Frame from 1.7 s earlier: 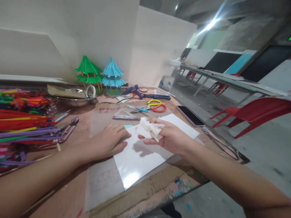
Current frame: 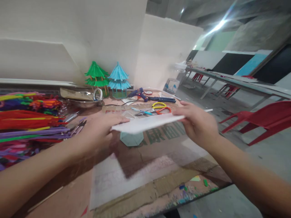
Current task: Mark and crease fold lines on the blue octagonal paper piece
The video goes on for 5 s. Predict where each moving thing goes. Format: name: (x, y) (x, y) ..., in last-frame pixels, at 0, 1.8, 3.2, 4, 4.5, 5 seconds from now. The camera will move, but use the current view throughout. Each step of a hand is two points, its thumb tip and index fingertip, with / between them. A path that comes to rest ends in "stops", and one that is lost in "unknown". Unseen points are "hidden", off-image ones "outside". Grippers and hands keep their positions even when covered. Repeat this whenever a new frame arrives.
light blue paper octagon: (132, 137) (118, 115) (120, 140) (123, 140) (125, 147) (125, 147)
white foam board: (157, 121) (169, 139) (175, 138) stops
small gray eraser: hidden hidden (80, 118) (122, 116) (122, 130) (120, 133)
left hand: (126, 130)/(130, 128) (114, 115)/(113, 116) (85, 116)/(81, 121) (119, 143)/(114, 142) (112, 154)/(119, 151) (110, 159)/(122, 153)
right hand: (178, 119)/(166, 116) (156, 118)/(158, 122) (149, 122)/(148, 123) (119, 123)/(118, 117) (122, 130)/(120, 130) (122, 129)/(119, 134)

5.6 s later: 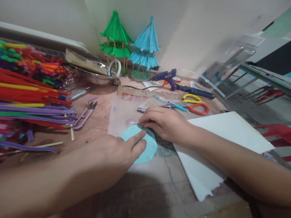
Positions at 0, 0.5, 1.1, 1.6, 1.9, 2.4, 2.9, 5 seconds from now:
small gray eraser: (140, 125) (142, 126) (142, 125) (145, 119) (142, 125) (141, 125) (142, 126) (142, 112)
left hand: (118, 159)/(138, 148) (118, 158)/(138, 148) (119, 147)/(140, 144) unknown
right hand: (145, 121)/(140, 126) (146, 122)/(140, 127) (146, 122)/(141, 126) (148, 118)/(144, 119) (148, 122)/(143, 127) (145, 121)/(140, 127) (145, 122)/(141, 127) (140, 112)/(139, 110)

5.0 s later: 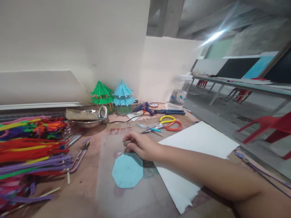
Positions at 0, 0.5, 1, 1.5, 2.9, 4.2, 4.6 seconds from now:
small gray eraser: (127, 144) (129, 145) (130, 153) (129, 154) (130, 153) (132, 140) (133, 150)
right hand: (126, 144)/(124, 143) (129, 147)/(126, 145) (133, 150)/(130, 156) (131, 150)/(128, 156) (133, 150)/(129, 156) (129, 144)/(129, 141) (134, 148)/(130, 152)

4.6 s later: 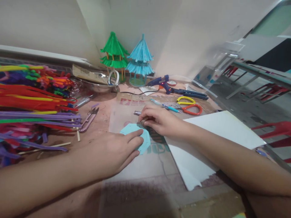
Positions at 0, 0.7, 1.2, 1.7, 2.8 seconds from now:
small gray eraser: (142, 122) (138, 124) (136, 124) (139, 124) (137, 122)

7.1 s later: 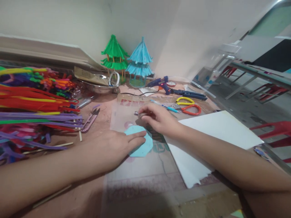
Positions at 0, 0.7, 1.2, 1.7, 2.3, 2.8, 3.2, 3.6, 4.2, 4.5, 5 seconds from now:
small gray eraser: (142, 116) (142, 118) (140, 121) (139, 125) (138, 123) (138, 122) (137, 122) (138, 122) (138, 125) (137, 125) (144, 111)
left hand: (125, 144)/(141, 140) (128, 151)/(137, 145) (123, 146)/(136, 144) (124, 146)/(135, 145) (126, 146)/(134, 146) (125, 146)/(135, 145) (124, 146)/(135, 146) (124, 146)/(134, 146) (124, 146)/(135, 145) (124, 146)/(135, 145) (125, 146)/(135, 148)
right hand: (141, 117)/(140, 116) (141, 118)/(139, 116) (141, 121)/(138, 122) (142, 123)/(136, 127) (141, 122)/(136, 125) (142, 122)/(137, 125) (141, 120)/(137, 123) (141, 121)/(136, 124) (141, 123)/(136, 126) (141, 122)/(135, 126) (140, 114)/(141, 110)

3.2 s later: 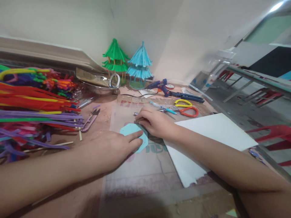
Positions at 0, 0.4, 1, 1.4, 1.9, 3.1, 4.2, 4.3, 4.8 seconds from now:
small gray eraser: (137, 122) (137, 123) (137, 126) (136, 126) (143, 112) (142, 118) (141, 123) stops
left hand: (123, 146)/(134, 146) (123, 146)/(133, 146) (123, 146)/(134, 145) (123, 146)/(134, 146) (124, 146)/(134, 149) (133, 147)/(130, 141) (133, 145)/(133, 142) (134, 146)/(133, 142) unknown
right hand: (141, 120)/(136, 123) (141, 122)/(136, 125) (141, 123)/(136, 127) (140, 123)/(134, 127) (139, 114)/(141, 111) (139, 122)/(137, 116) (141, 123)/(139, 122) stops

